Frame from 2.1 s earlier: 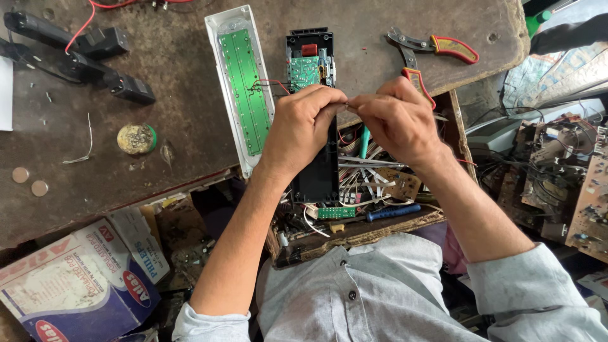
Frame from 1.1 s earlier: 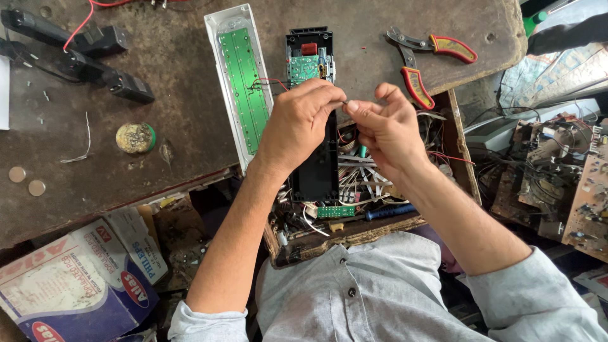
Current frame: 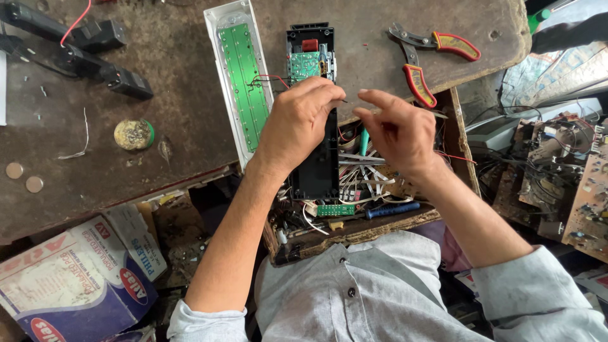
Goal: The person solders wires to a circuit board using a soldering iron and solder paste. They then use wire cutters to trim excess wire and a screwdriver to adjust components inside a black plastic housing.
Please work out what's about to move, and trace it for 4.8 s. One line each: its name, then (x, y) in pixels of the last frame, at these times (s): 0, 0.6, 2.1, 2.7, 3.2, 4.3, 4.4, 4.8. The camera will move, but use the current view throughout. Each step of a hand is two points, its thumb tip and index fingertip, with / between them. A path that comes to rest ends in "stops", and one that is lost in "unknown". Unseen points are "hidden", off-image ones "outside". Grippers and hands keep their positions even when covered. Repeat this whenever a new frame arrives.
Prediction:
thin black wire lead: (343, 101) (343, 96) (340, 87) hidden hidden hidden hidden hidden
left hand: (340, 102)/(342, 95) (332, 97)/(339, 92) (332, 81)/(329, 73) (336, 87)/(338, 82) (336, 91)/(336, 87) (337, 81)/(335, 80) (338, 81)/(336, 79) (333, 79)/(331, 77)
right hand: (362, 115)/(377, 121) (357, 100)/(382, 86) (365, 87)/(404, 66) (355, 89)/(377, 74) (346, 90)/(369, 75) (347, 100)/(367, 96) (345, 99)/(374, 98) (366, 89)/(387, 91)

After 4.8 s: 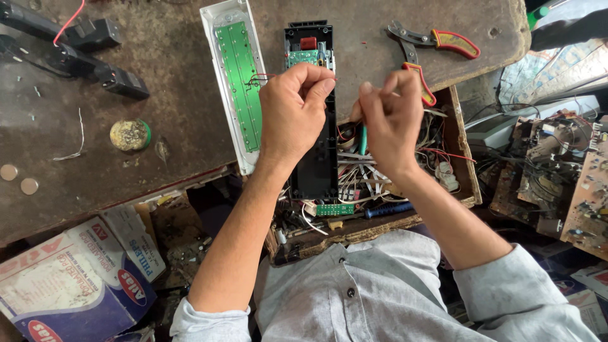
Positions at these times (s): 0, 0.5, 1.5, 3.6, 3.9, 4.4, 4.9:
blue-handled flat metal file: (386, 210) (386, 210) (386, 210) (454, 160) (426, 127) (409, 104) (383, 108)
left hand: (332, 77)/(331, 75) (334, 78)/(334, 78) (336, 82)/(334, 80) (319, 72)/(317, 75) (317, 77)/(320, 72) (324, 78)/(330, 77) (323, 82)/(334, 77)
right hand: (366, 87)/(388, 89) (344, 97)/(382, 83) (347, 99)/(382, 86) (459, 156)/(447, 156) (422, 143)/(422, 137) (392, 126)/(397, 107) (373, 131)/(374, 107)

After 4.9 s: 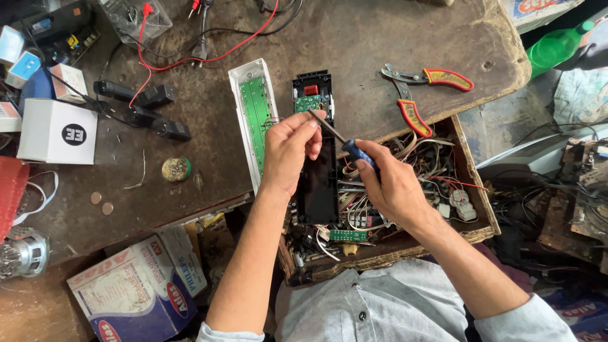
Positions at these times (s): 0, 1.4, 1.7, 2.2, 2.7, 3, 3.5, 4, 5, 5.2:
blue-handled flat metal file: (349, 145) (346, 125) (345, 119) (336, 137) (340, 117) (336, 126) (334, 112) (336, 125) (368, 126) (359, 131)
thin red wire lead: (318, 116) (321, 114) (318, 113) (310, 113) (319, 115) (318, 116) (321, 113) (313, 112) (326, 129) (325, 137)
left hand: (314, 122)/(325, 117) (316, 118)/(329, 112) (312, 118)/(325, 113) (305, 114)/(318, 109) (313, 118)/(325, 114) (313, 118)/(327, 114) (316, 118)/(328, 115) (308, 114)/(320, 111) (324, 135)/(323, 123) (326, 144)/(320, 132)
right hand: (361, 163)/(361, 141) (359, 149)/(361, 126) (358, 144)/(362, 120) (346, 155)/(349, 131) (353, 139)/(355, 116) (350, 145)/(349, 121) (350, 135)/(350, 112) (350, 149)/(348, 126) (374, 145)/(379, 112) (362, 141)/(361, 119)

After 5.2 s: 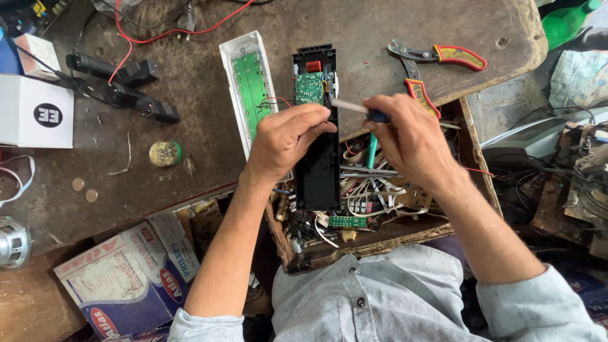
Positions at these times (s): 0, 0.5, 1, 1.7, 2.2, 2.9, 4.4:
blue-handled flat metal file: (371, 113) (347, 118) (349, 127) (360, 116) (357, 107) (358, 105) (381, 221)
thin red wire lead: (329, 119) (322, 129) (316, 126) (312, 128) (310, 124) (308, 123) (322, 107)
left hand: (329, 126)/(324, 113) (326, 129)/(321, 114) (324, 122)/(321, 110) (328, 127)/(326, 103) (328, 122)/(325, 84) (334, 126)/(295, 59) (330, 100)/(323, 76)
right hand: (369, 123)/(370, 99) (334, 150)/(356, 111) (329, 142)/(361, 121) (334, 142)/(377, 111) (336, 136)/(378, 102) (333, 134)/(380, 101) (369, 107)/(397, 93)

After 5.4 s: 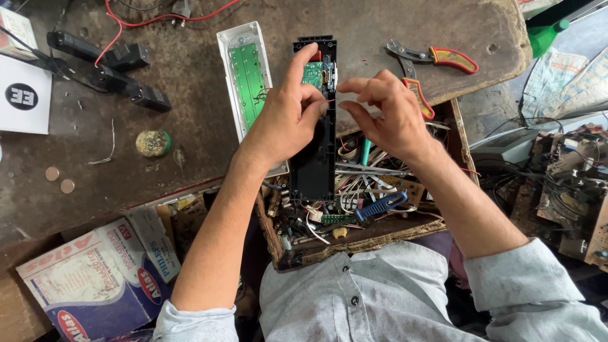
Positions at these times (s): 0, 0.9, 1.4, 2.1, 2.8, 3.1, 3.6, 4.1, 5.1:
small round green tin of solder paste: (153, 143) (153, 143) (153, 143) (153, 143) (331, 220) (380, 181) (398, 72) (380, 75) (375, 79)
thin red wire lead: (327, 100) (316, 93) (313, 90) (303, 101) (303, 101) (303, 101) (337, 77) (346, 69) (342, 72)
left hand: (324, 105)/(314, 47) (323, 102)/(293, 49) (321, 98)/(279, 40) (196, 130)/(126, 108) (355, 224)/(300, 136) (374, 213)/(334, 124) (328, 87)/(326, 85) (348, 78)/(344, 80) (345, 83)/(341, 84)
right hand: (344, 105)/(366, 94) (352, 106)/(386, 102) (380, 108)/(406, 102) (487, 160)/(528, 157) (393, 185)/(337, 177) (405, 185)/(363, 157) (374, 106)/(391, 52) (362, 106)/(377, 59) (358, 112)/(370, 62)

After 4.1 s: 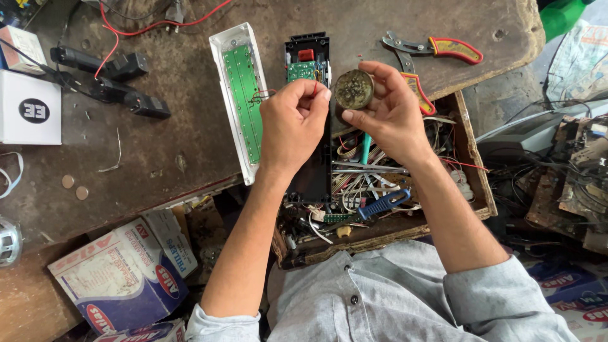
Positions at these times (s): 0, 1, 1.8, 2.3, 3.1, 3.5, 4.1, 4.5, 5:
small round green tin of solder paste: (353, 90) (349, 94) (345, 84) (344, 86) (345, 84) (342, 86) (333, 178) (230, 246) (140, 167)
wooden drawer full of wires and parts: (377, 181) (377, 181) (377, 181) (377, 181) (377, 181) (377, 181) (377, 181) (377, 181) (361, 192)
thin red wire lead: (316, 86) (316, 87) (321, 88) (325, 82) (322, 83) (322, 80) (292, 96) stops
left hand: (327, 89)/(324, 91) (325, 94)/(322, 95) (319, 91)/(323, 95) (324, 84)/(327, 87) (326, 89)/(326, 93) (325, 85)/(326, 87) (289, 182)/(291, 166) (259, 222)/(265, 205) (136, 166)/(141, 165)
right hand: (346, 115)/(361, 66) (343, 121)/(353, 69) (343, 107)/(350, 60) (342, 110)/(344, 62) (343, 109)/(351, 59) (341, 109)/(349, 60) (350, 194)/(363, 142) (279, 241)/(273, 190) (361, 247)/(359, 237)

